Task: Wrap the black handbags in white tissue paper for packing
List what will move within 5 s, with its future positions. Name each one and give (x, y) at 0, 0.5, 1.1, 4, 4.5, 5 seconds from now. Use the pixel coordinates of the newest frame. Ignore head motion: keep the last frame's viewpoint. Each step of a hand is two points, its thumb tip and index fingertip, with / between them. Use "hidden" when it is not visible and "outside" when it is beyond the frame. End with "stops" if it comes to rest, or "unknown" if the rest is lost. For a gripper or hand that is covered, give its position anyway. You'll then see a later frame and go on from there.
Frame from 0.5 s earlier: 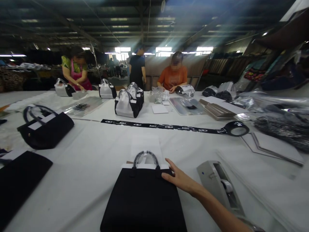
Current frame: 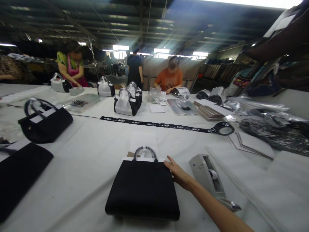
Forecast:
black handbag: (143, 188) (151, 193) (143, 180) (161, 168) (147, 181) (151, 187)
white tissue paper sheet: (144, 140) (144, 140) (144, 140) (151, 158) (152, 159) (149, 159)
right hand: (166, 160)/(166, 156) (171, 169)/(166, 165) (147, 169)/(145, 165) unknown

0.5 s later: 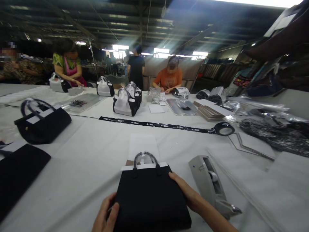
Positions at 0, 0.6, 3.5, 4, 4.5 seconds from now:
black handbag: (150, 197) (141, 181) (160, 169) (147, 184) (150, 190)
white tissue paper sheet: (143, 144) (143, 144) (150, 160) (151, 161) (148, 161)
right hand: (170, 172)/(165, 168) (145, 172)/(144, 167) unknown

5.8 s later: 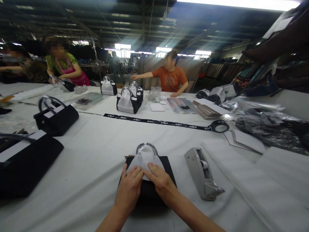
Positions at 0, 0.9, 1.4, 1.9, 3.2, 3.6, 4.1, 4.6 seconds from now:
black handbag: (146, 181) (148, 188) (148, 184) (148, 184) (150, 177) (151, 182) (148, 183) (148, 180)
white tissue paper sheet: (145, 164) (149, 171) (146, 168) (147, 167) (146, 181) (146, 187) (151, 180) (150, 176)
left hand: (138, 178)/(146, 170) (151, 213)/(152, 176) (149, 209)/(156, 178) (147, 190)/(162, 184) (149, 166)/(147, 161) (151, 162)/(148, 154) (144, 180)/(148, 180) (155, 184)/(151, 169)
right hand: (156, 175)/(145, 170) (155, 185)/(151, 180) unknown

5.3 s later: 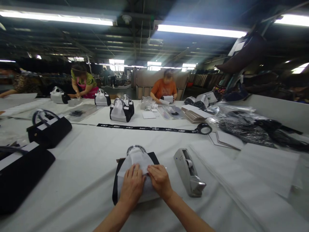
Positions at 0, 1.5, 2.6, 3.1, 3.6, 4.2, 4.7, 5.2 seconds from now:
right hand: (149, 171)/(146, 169) (160, 156)/(163, 165) (159, 154)/(161, 160) (162, 156)/(162, 154) (155, 186)/(150, 180) (162, 181)/(158, 171) (199, 174)/(201, 184) unknown

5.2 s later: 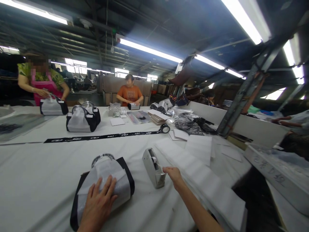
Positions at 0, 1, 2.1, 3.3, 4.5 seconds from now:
black handbag: (103, 191) (105, 187) (101, 188) (104, 186) (108, 182)
piece of clear tape: hidden (164, 187) (117, 178) (120, 184) hidden
left hand: (113, 193)/(116, 180) (112, 192)/(117, 177) (113, 192)/(113, 173) (115, 192)/(116, 174) (91, 204)/(93, 189)

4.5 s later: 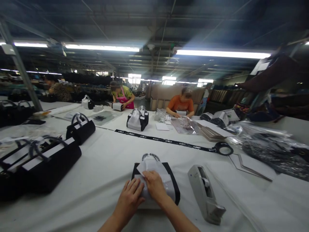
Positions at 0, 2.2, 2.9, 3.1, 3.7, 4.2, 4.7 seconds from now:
white tissue paper sheet: (154, 179) (152, 186) (152, 183) (153, 180) (150, 179) (150, 180) (154, 181)
piece of clear tape: hidden hidden (166, 185) (145, 185) (142, 183) (143, 189) (146, 189)
left hand: (141, 195)/(144, 183) (141, 196)/(143, 183) (141, 192)/(144, 180) (140, 192)/(144, 180) (140, 194)/(143, 176) (141, 195)/(142, 181) (146, 189)/(143, 176)

